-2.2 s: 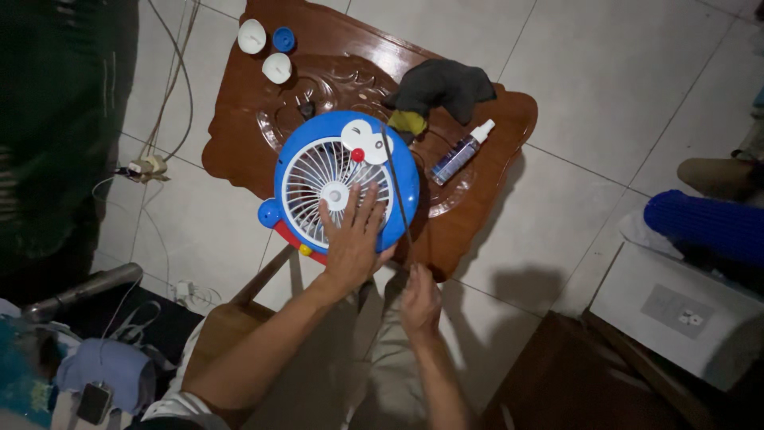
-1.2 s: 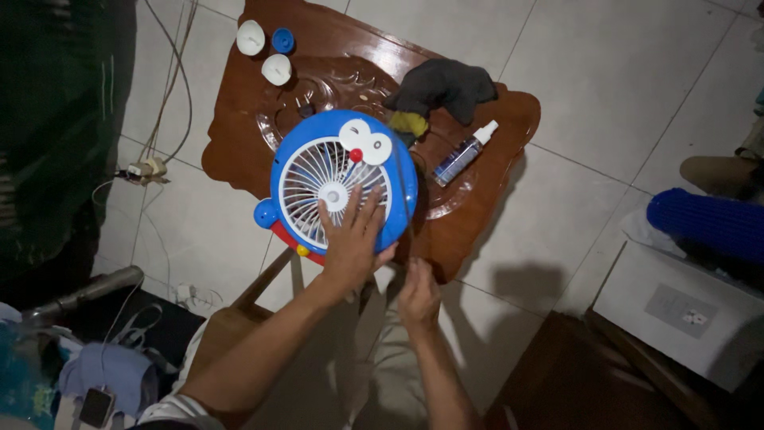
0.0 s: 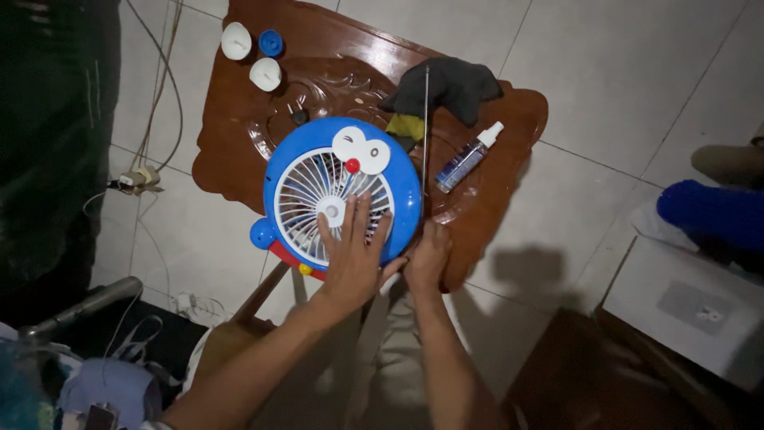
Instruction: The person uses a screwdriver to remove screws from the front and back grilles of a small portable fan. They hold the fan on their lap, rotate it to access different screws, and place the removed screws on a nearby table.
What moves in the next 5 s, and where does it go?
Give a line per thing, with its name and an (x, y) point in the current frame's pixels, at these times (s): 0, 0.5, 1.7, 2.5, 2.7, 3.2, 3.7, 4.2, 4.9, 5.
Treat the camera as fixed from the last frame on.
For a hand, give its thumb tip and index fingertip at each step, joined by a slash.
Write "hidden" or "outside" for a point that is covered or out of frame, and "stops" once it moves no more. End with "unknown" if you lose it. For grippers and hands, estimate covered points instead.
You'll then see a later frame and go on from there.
blue and white portable fan: (340, 198) (346, 201) (343, 212) (327, 219) stops
long green-handled screwdriver: (425, 179) (424, 178) (401, 156) stops
small metal screw: hidden hidden hidden (126, 185) (131, 183) (168, 152) hidden hidden hidden hidden
left hand: (402, 262)/(388, 213) (404, 261)/(388, 215) (349, 243)/(331, 205) (105, 203)/(91, 183) (109, 197)/(115, 188) (147, 152)/(170, 158) (223, 102)/(211, 81) (236, 90)/(225, 67) (224, 102)/(211, 78) (226, 116)/(215, 94)
right hand: (418, 234)/(424, 219) (426, 218)/(431, 208) (444, 220)/(445, 218) (157, 184)/(158, 198) (142, 193)/(143, 181) (174, 156)/(183, 152) (255, 60)/(256, 60) (256, 53)/(264, 46) (272, 45)/(282, 36) (309, 55)/(319, 49)

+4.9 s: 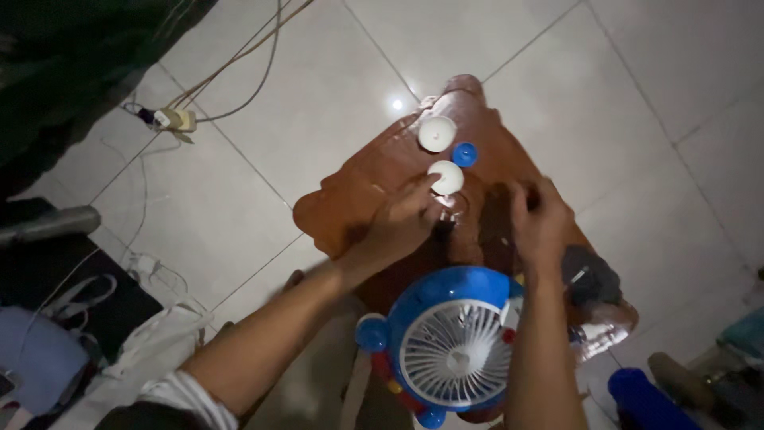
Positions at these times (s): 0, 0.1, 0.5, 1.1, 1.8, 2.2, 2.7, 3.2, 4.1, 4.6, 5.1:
blue and white portable fan: (454, 340) (454, 340) (455, 330) (445, 312) (400, 296) (405, 286) (407, 299) (403, 308) (392, 341) outside outside
long green-handled screwdriver: (573, 279) (573, 279) (573, 279) (573, 279) (573, 279) (573, 279) (573, 279) (507, 325) (532, 427) outside outside
left hand: (437, 206)/(438, 177) (435, 223)/(436, 195) (456, 320)/(457, 281) (452, 290)/(416, 247) (341, 234)/(375, 221) (369, 256)/(365, 206) (416, 347)/(362, 279) (392, 351)/(352, 299) (366, 394)/(323, 341) outside outside
right hand: (517, 188)/(526, 183) (555, 230)/(561, 224) (533, 370)/(541, 357) (492, 376)/(504, 355) (403, 385)/(450, 379) (400, 361)/(428, 361) (411, 376)/(452, 367) (468, 353)/(479, 349) outside outside outside

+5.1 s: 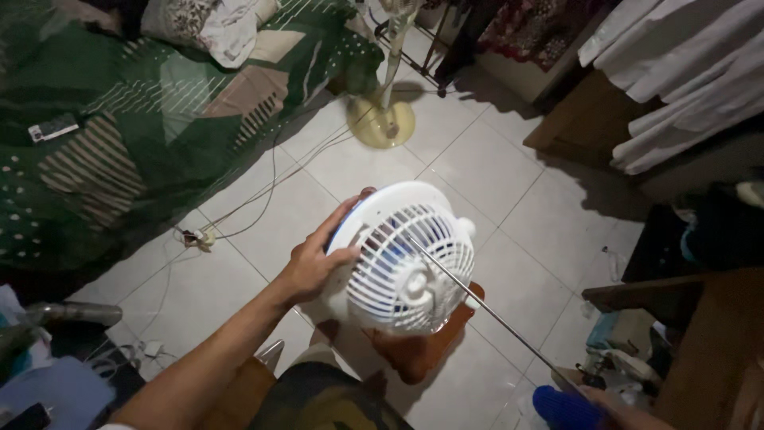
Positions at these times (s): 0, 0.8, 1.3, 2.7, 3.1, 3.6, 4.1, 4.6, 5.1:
blue and white portable fan: (402, 258) (411, 269) (405, 258) (351, 250) (347, 254) (359, 252) (367, 245) (361, 242) (359, 246)
long green-handled screwdriver: (513, 334) (533, 328) (509, 318) (432, 332) (445, 337) (445, 336) (452, 325) (456, 302) (452, 316)
left hand: (355, 254)/(352, 203) (364, 256)/(369, 211) (372, 268)/(376, 207) (324, 251)/(354, 200) (321, 250)/(348, 204) (333, 263)/(354, 207) (337, 262)/(356, 200) stops
right hand: (597, 424)/(581, 389) (629, 396)/(603, 357) (593, 375)/(572, 354) (468, 392)/(447, 348) (493, 365)/(456, 354) (504, 382)/(477, 390) (504, 374)/(503, 391) (511, 362)/(513, 348) (511, 365)/(503, 373)

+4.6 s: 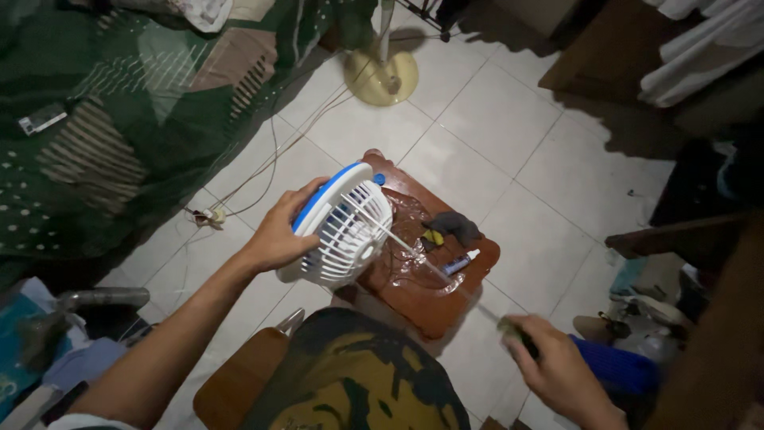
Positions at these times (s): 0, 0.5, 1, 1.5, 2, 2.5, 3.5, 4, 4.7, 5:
long green-handled screwdriver: (448, 279) (447, 292) (441, 294) (443, 302) (446, 280) (442, 302) (447, 284) (442, 272) (453, 265) (440, 281)
right hand: (502, 341)/(505, 326) (506, 341)/(497, 348) (486, 342)/(485, 346) (489, 344)/(487, 358) (490, 324)/(494, 318) (498, 335)/(493, 357) (499, 317)/(494, 332) (486, 314)/(489, 306) (497, 309)/(504, 302) (475, 321)/(484, 323)

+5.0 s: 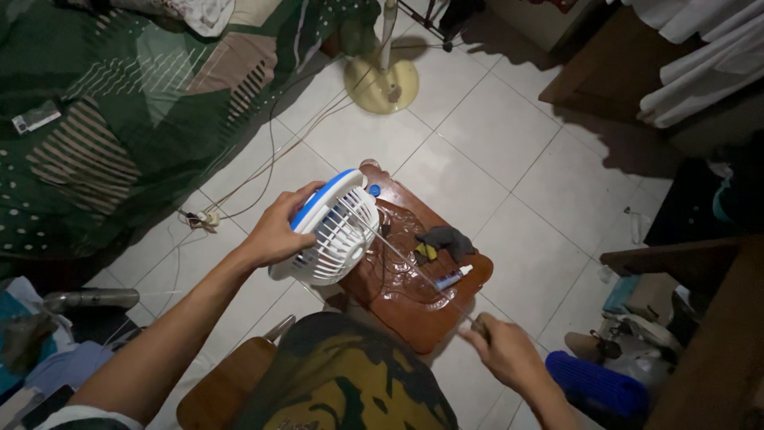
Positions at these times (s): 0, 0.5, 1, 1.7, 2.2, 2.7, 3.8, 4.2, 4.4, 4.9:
blue and white portable fan: (331, 228) (329, 230) (327, 228) (328, 229) (328, 231) (332, 231) (334, 232) (342, 239) (339, 241) (365, 248)
long green-handled screwdriver: (437, 288) (444, 279) (448, 278) (439, 284) (433, 285) (433, 280) (470, 270) (424, 285) (403, 283) (410, 278)
left hand: (311, 242)/(321, 182) (312, 242)/(320, 181) (312, 239)/(322, 182) (313, 244)/(324, 184) (313, 242)/(325, 183) (318, 243)/(328, 185) (321, 244)/(327, 190) (347, 264)/(343, 217) (357, 267)/(350, 226) (394, 284)/(395, 245)
right hand: (470, 329)/(479, 332) (487, 329)/(488, 313) (486, 322)/(497, 305) (480, 328)/(483, 318) (473, 328)/(471, 311) (469, 321)/(464, 304) (478, 321)/(485, 312) (418, 324)/(415, 327) (405, 323)/(403, 325) (411, 320)/(410, 317)

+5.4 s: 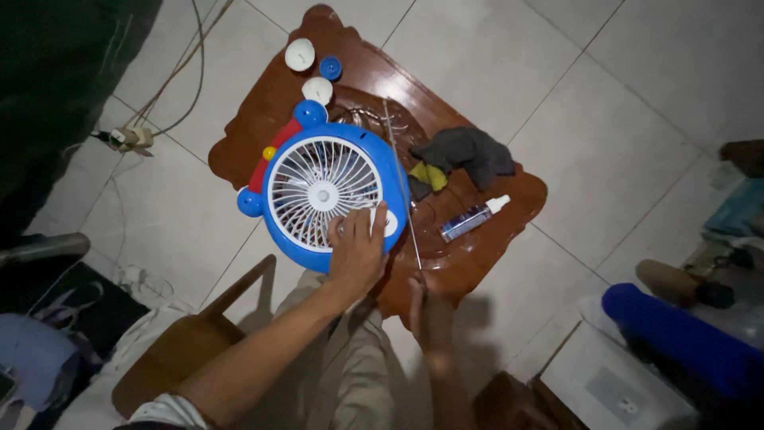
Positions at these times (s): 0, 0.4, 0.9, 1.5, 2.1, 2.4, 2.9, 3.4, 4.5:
blue and white portable fan: (332, 196) (334, 192) (333, 194) (321, 190) (281, 180) (260, 185) (254, 183) (255, 185) (245, 167)
long green-handled screwdriver: (408, 217) (401, 202) (405, 193) (417, 209) (422, 226) (424, 216) (427, 199) stops
left hand: (384, 246)/(382, 203) (386, 248)/(385, 203) (386, 248)/(388, 207) (374, 253)/(368, 203) (281, 236)/(236, 171) (248, 229)/(205, 168) (242, 224)/(205, 167) (244, 225)/(208, 166) (243, 184)/(214, 123)
right hand: (415, 280)/(416, 274) (410, 265)/(411, 255) (409, 255)/(407, 249) (409, 265)/(412, 258) (408, 256)/(415, 260) (408, 241)/(422, 238) (384, 201)/(384, 191) (384, 197)/(385, 184) (353, 94)/(356, 87)

